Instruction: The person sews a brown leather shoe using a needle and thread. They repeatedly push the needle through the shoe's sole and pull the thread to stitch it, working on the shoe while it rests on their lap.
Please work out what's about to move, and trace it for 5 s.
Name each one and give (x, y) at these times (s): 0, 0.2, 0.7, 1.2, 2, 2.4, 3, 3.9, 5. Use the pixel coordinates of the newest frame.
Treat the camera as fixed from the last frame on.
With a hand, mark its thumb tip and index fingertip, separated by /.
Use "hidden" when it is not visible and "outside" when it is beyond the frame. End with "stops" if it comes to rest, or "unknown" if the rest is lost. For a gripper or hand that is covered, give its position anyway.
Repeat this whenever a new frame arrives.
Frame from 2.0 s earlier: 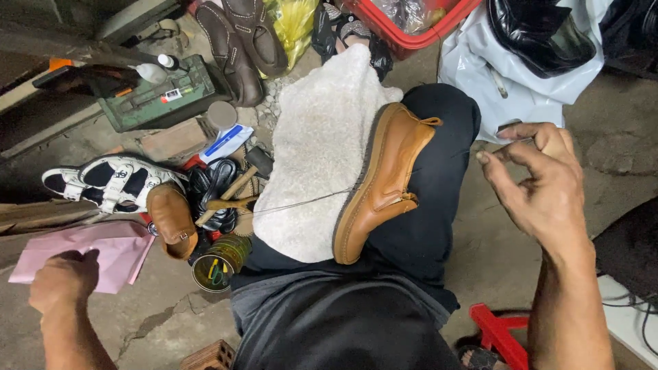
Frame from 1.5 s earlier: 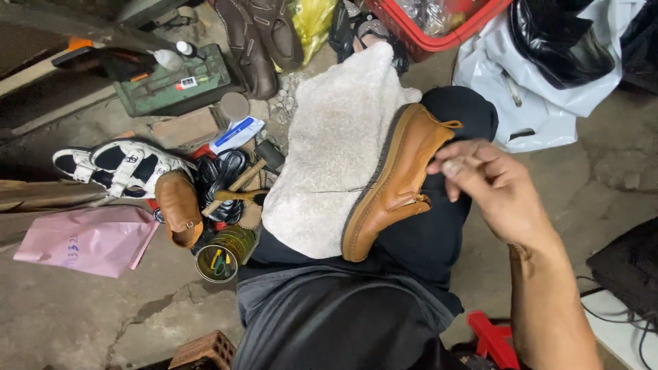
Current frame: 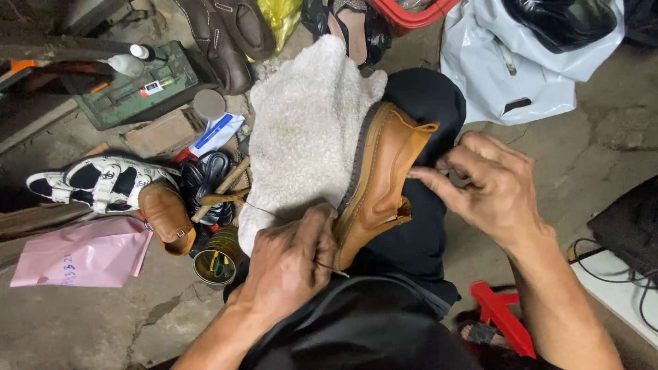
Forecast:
brown leather shoe: (380, 183) (381, 184) (378, 178) (394, 197) (369, 176) (345, 156) (359, 159) (342, 151) (325, 173)
stitching awl needle: (331, 269) (328, 269) (317, 264) (259, 246) (249, 230) (301, 215) (319, 209) hidden (288, 203)
dark sewing thread: (262, 211) (260, 212) (261, 206) (270, 190) (270, 190) (270, 190) (270, 190) (270, 190) (290, 199)
left hand: (322, 230)/(335, 223) (319, 234)/(335, 225) (317, 236)/(326, 220) (277, 250)/(271, 230) (272, 229)/(276, 212) (275, 257)/(289, 218) (289, 247)/(307, 214) (280, 241)/(319, 186) (264, 226)/(276, 209)
right hand: (412, 180)/(445, 171) (416, 185)/(457, 179) (433, 170)/(451, 153) (378, 241)/(379, 235) (356, 214)/(368, 204) (340, 194)/(384, 186) (357, 197)/(395, 194) (342, 183)/(365, 188) (453, 219)/(437, 225)

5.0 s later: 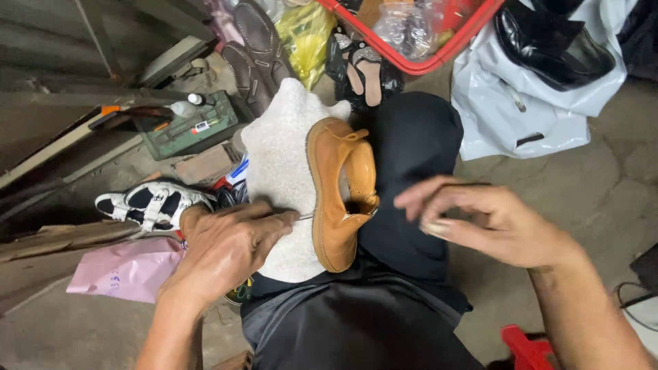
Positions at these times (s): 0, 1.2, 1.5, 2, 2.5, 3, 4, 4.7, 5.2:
brown leather shoe: (337, 193) (355, 190) (354, 191) (357, 191) (349, 194) (357, 185) (365, 191) (371, 199) (376, 202)
stitching awl needle: (303, 217) (322, 212) (324, 207) (278, 217) (288, 221) (300, 226) hidden (88, 310) (310, 254)
dark sewing thread: (305, 213) (324, 203) (317, 201) (306, 199) (311, 200) (305, 202) (298, 221) (302, 230) (334, 219)
left hand: (282, 234)/(294, 222) (309, 223)/(313, 222) (325, 212)/(316, 213) (306, 243)/(264, 217) (292, 232)/(287, 222) (312, 233)/(297, 250) (233, 260)/(229, 264) (107, 300)/(105, 319) (314, 243)/(315, 199)
right hand: (436, 225)/(424, 232) (371, 192)/(378, 205) (368, 183)/(380, 194) (377, 190)/(383, 195) (374, 184)/(391, 151) (331, 194)/(364, 175) (350, 188)/(368, 199) (529, 128)/(546, 133) (386, 209)/(373, 208)

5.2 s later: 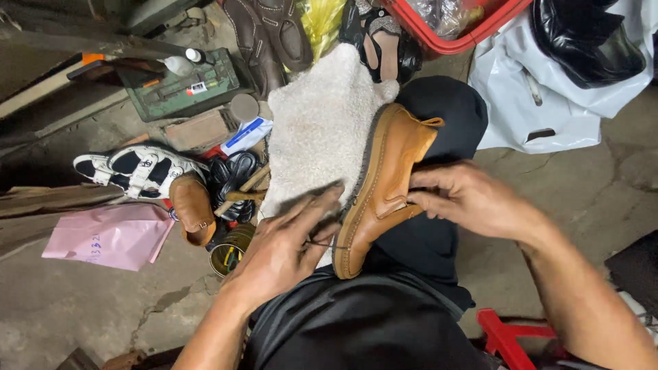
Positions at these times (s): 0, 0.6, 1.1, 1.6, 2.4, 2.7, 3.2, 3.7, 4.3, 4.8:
brown leather shoe: (385, 188) (392, 190) (391, 192) (389, 188) (387, 182) (384, 184) (375, 184) (364, 182) (364, 185) (373, 187)
stitching awl needle: (327, 245) (324, 244) (327, 254) (328, 257) (338, 230) (344, 223) (338, 217) (336, 216) (334, 215) (325, 214)
dark sewing thread: (347, 206) (262, 219) (261, 218) (257, 224) (315, 213) (315, 213) (315, 213) (324, 210) (336, 206) (329, 208)
left hand: (330, 233)/(336, 186) (334, 228)/(342, 218) (326, 241)/(339, 217) (321, 238)/(339, 221) (301, 264)/(326, 234) (306, 259)/(333, 228) (297, 254)/(327, 216) (298, 251)/(322, 234) (310, 233)/(325, 216) (309, 230)/(316, 217)
right hand: (409, 202)/(392, 199) (426, 172)/(431, 171) (447, 193)/(435, 183) (413, 178)/(416, 194) (377, 222)/(378, 223) (379, 223)/(369, 212) (372, 215)/(364, 209) (371, 204)/(368, 212) (520, 151)/(522, 138) (431, 220)/(423, 218)

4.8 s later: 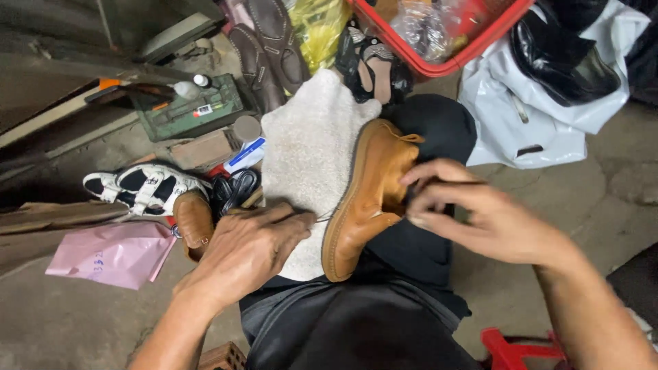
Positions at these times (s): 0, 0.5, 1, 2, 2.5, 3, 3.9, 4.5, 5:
brown leather shoe: (368, 198) (375, 197) (376, 196) (364, 196) (367, 200) (379, 185) (384, 188) (383, 188) (378, 193)
stitching awl needle: (321, 220) (320, 218) (323, 223) (319, 209) (318, 212) (328, 217) (339, 215) (336, 220) (321, 225)
dark sewing thread: (325, 214) (338, 211) hidden hidden (318, 207) (330, 210) (339, 210) (337, 215) (306, 223)
left hand: (306, 235)/(312, 223) (301, 224)/(312, 240) (307, 228)/(332, 231) (326, 218)/(301, 218) (332, 224)/(299, 216) (320, 218)/(309, 239) (337, 218)/(338, 215) (340, 219)/(323, 226) (118, 264)/(137, 281)
right hand: (419, 222)/(412, 220) (385, 208)/(376, 204) (379, 212)/(366, 207) (382, 191)/(372, 184) (396, 199)/(398, 179) (363, 223)/(344, 186) (366, 227)/(350, 180) (365, 224)/(349, 184) (360, 227)/(351, 171)

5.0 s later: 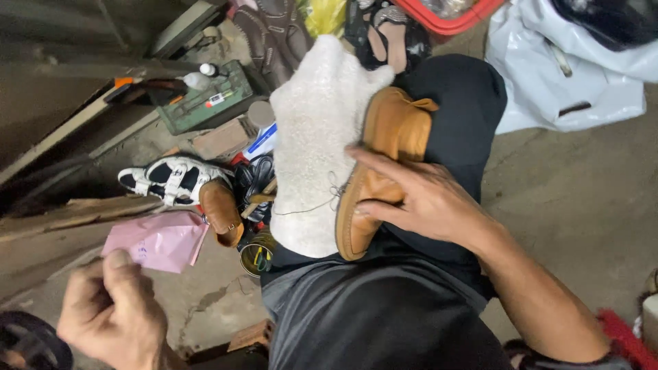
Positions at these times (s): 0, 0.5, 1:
stitching awl needle: (324, 206) (309, 212) (288, 225)
dark sewing thread: (317, 206) (333, 181) (322, 214)
left hand: (133, 251)/(152, 266) (335, 201)/(336, 194) (310, 231)/(302, 238)
right hand: (363, 206)/(351, 148) (412, 183)/(410, 189) (493, 140)/(518, 149)

